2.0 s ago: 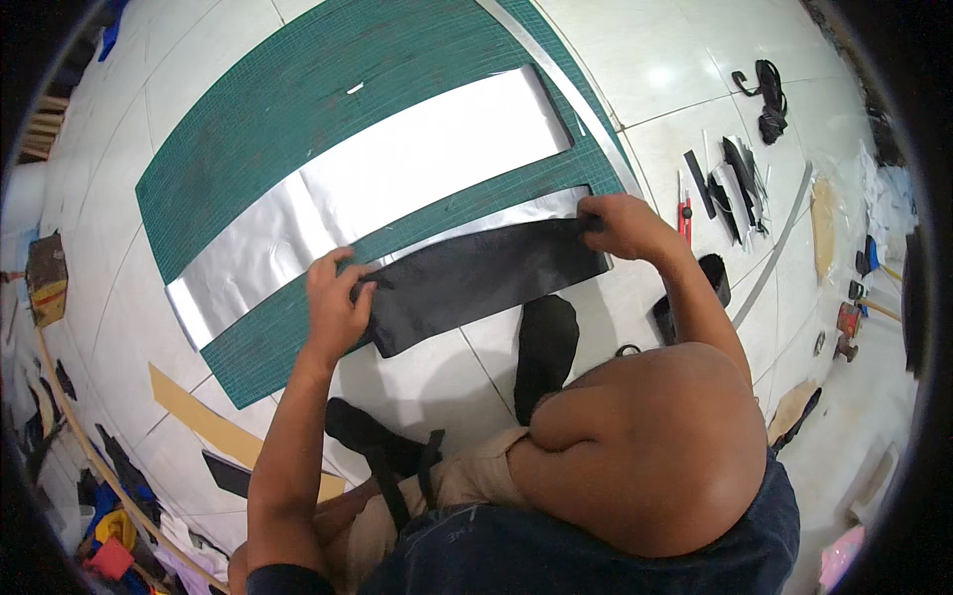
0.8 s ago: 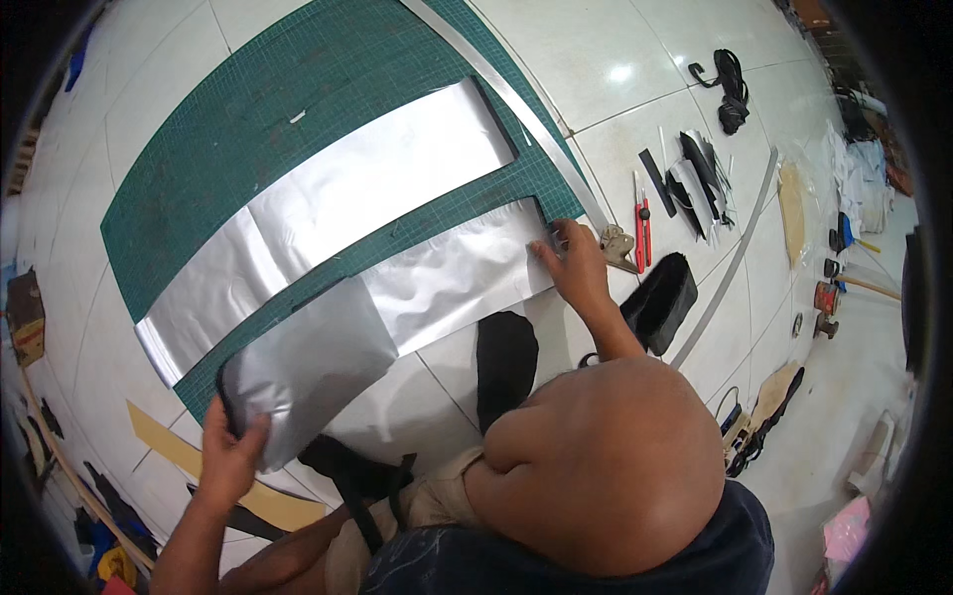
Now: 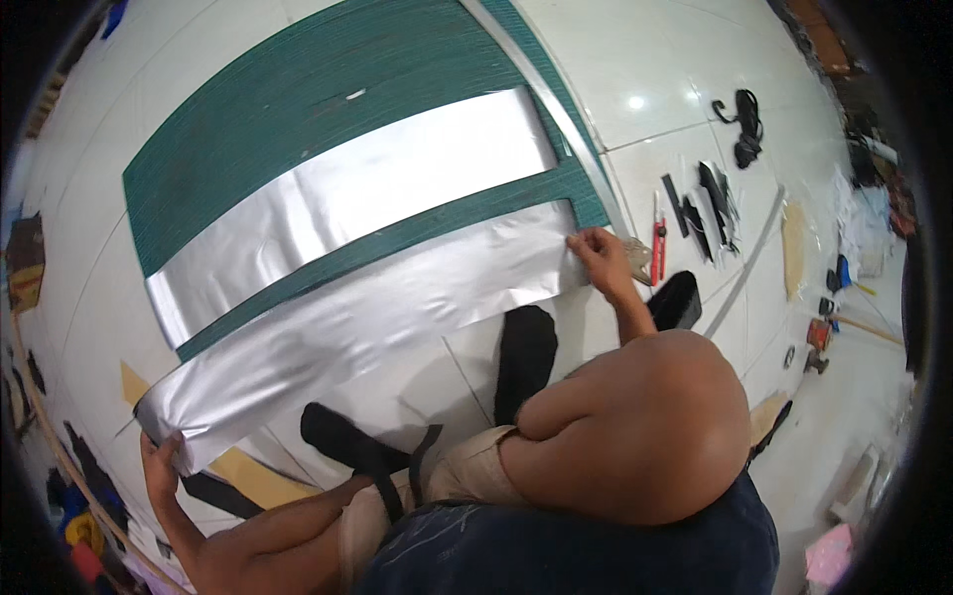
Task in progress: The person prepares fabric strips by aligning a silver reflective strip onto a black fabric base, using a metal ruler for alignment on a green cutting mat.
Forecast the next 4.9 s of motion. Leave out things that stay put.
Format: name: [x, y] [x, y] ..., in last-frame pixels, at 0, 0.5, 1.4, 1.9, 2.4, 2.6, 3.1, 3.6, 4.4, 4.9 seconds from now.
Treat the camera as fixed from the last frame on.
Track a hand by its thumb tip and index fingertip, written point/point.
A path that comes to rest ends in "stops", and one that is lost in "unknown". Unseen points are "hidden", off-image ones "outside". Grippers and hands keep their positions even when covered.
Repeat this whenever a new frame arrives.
silver reflective fabric strip with black backing: [365, 312] [378, 313] [370, 312] [369, 314] [367, 314] [367, 314] [370, 313] [385, 304] [325, 206] [349, 209]
left hand: [178, 434]/[169, 413] [223, 387]/[217, 377] [217, 373]/[219, 374] [220, 371]/[200, 350] [219, 367]/[207, 351] [219, 364]/[200, 348] [226, 373]/[214, 374] [216, 386]/[216, 381] [144, 317]/[149, 315] [167, 310]/[168, 309]
right hand: [570, 240]/[576, 243] [586, 216]/[593, 223] [594, 211]/[596, 218] [593, 211]/[597, 218] [593, 211]/[595, 217] [596, 211]/[599, 218] [592, 212]/[597, 219] [587, 217]/[592, 222] [530, 118]/[541, 119] [537, 133]/[551, 137]

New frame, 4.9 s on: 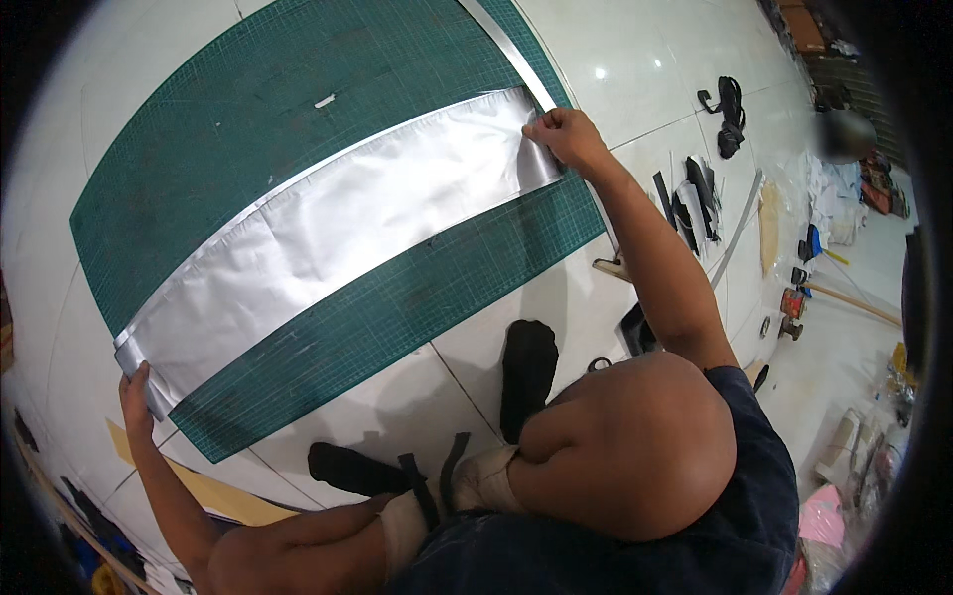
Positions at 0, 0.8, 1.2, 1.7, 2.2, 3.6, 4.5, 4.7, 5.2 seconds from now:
left hand: [142, 364]/[143, 360] [143, 366]/[141, 360] [143, 367]/[141, 361] [147, 365]/[145, 358] [149, 356]/[151, 356] [151, 348]/[151, 350] [151, 343]/[150, 341] [151, 341]/[150, 340] [210, 326]/[171, 296]
right hand: [526, 133]/[539, 135] [523, 129]/[532, 128] [522, 132]/[538, 126] [530, 129]/[543, 116] [537, 123]/[549, 111] [544, 121]/[554, 111] [545, 121]/[557, 112] [544, 121]/[556, 111] [537, 124]/[550, 113]

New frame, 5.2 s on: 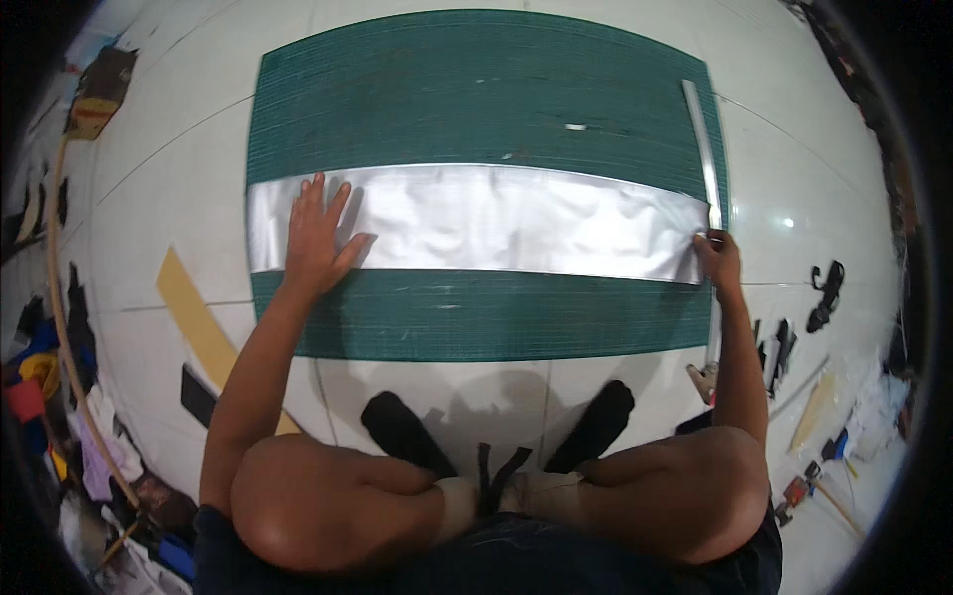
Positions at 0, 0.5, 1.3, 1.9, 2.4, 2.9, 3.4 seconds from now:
long yellow cardboard template: [211, 354] [211, 354] [211, 354] [211, 354] [211, 354] [211, 354] [247, 370]
left hand: [363, 234]/[347, 185] [412, 243]/[404, 183] [401, 245]/[389, 181] [389, 233]/[387, 178] [393, 237]/[394, 182] [215, 273]/[192, 273] [245, 358]/[224, 378]
right hand: [697, 237]/[708, 234] [698, 243]/[711, 239] [629, 241]/[656, 207] [662, 289]/[676, 263] [665, 289]/[672, 276] [666, 306]/[677, 290] [653, 316]/[658, 300]

